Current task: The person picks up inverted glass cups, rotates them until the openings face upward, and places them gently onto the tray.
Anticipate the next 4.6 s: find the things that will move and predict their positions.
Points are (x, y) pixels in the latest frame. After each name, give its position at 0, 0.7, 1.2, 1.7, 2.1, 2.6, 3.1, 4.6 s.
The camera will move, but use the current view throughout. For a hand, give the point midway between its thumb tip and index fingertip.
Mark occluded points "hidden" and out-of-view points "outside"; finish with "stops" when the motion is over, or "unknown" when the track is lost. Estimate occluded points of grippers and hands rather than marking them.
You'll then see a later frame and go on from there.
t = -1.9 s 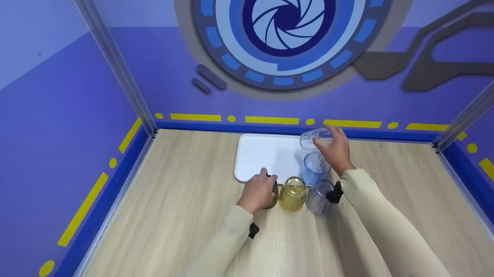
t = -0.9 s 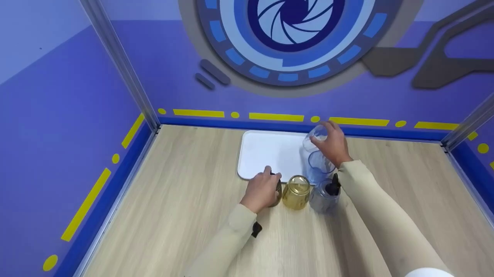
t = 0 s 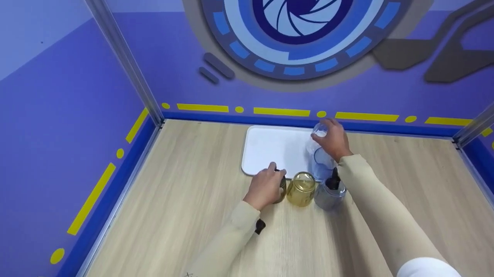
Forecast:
right hand: (318, 132) (319, 133) (317, 134) (321, 131) (323, 130) (323, 131) (325, 133) (319, 142)

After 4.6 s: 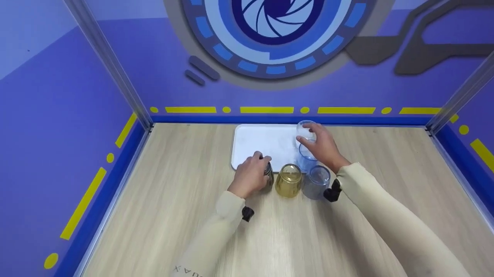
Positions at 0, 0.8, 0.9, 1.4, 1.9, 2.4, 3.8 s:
dark gray glass cup: (266, 176) (269, 167) (269, 165) (269, 158) (271, 155) (270, 152) (274, 148)
left hand: (272, 169) (273, 162) (272, 161) (271, 154) (272, 152) (270, 150) (272, 146)

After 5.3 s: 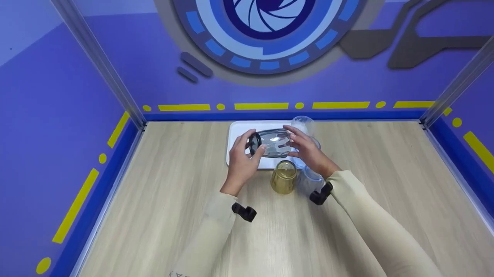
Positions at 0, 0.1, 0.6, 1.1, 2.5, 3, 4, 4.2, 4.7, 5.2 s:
dark gray glass cup: (271, 143) (272, 143) (274, 143) (276, 145) (289, 136) (292, 131) stops
left hand: (263, 140) (264, 140) (264, 140) (265, 141) (269, 141) (274, 149) (291, 168) stops
right hand: (288, 134) (289, 133) (289, 133) (288, 133) (302, 126) stops

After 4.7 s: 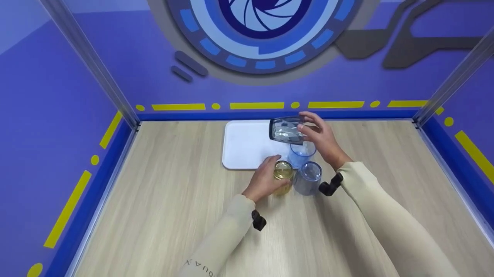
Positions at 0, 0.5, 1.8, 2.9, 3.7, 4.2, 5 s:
dark gray glass cup: (287, 130) (287, 131) (280, 136) (275, 143) (271, 151) stops
amber glass cup: (283, 178) (283, 178) (277, 182) (265, 184) stops
left hand: (288, 171) (288, 171) (284, 175) (272, 177) (269, 178) stops
right hand: (301, 122) (300, 123) (290, 129) (277, 140) (267, 151) stops

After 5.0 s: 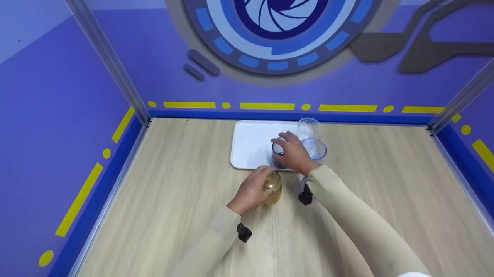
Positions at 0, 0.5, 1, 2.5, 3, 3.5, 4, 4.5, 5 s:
amber glass cup: (272, 187) (276, 187) (274, 185) (268, 181) (269, 177) (268, 171) (268, 169) (268, 169) (270, 164)
left hand: (278, 182) (282, 181) (281, 177) (273, 172) (271, 168) (269, 164) (267, 161) (265, 162) (263, 158)
right hand: (274, 151) (280, 149) (286, 147) (291, 154) (291, 156) (288, 158) (285, 161) stops

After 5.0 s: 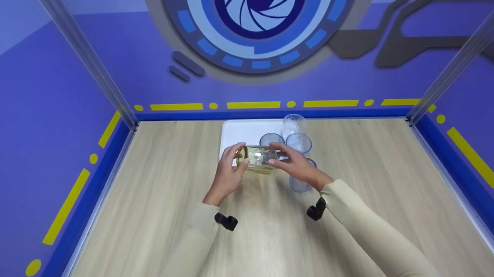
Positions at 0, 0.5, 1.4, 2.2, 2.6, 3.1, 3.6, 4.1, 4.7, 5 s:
amber glass cup: (257, 159) (260, 157) (266, 155) (260, 155) (262, 158) (264, 161) (269, 160) stops
left hand: (250, 153) (251, 152) (254, 151) (246, 154) (257, 161) (266, 163) (273, 162) stops
right hand: (271, 156) (273, 155) (279, 150) (271, 148) (268, 151) (269, 154) (270, 154) (268, 154) (266, 155) (270, 153)

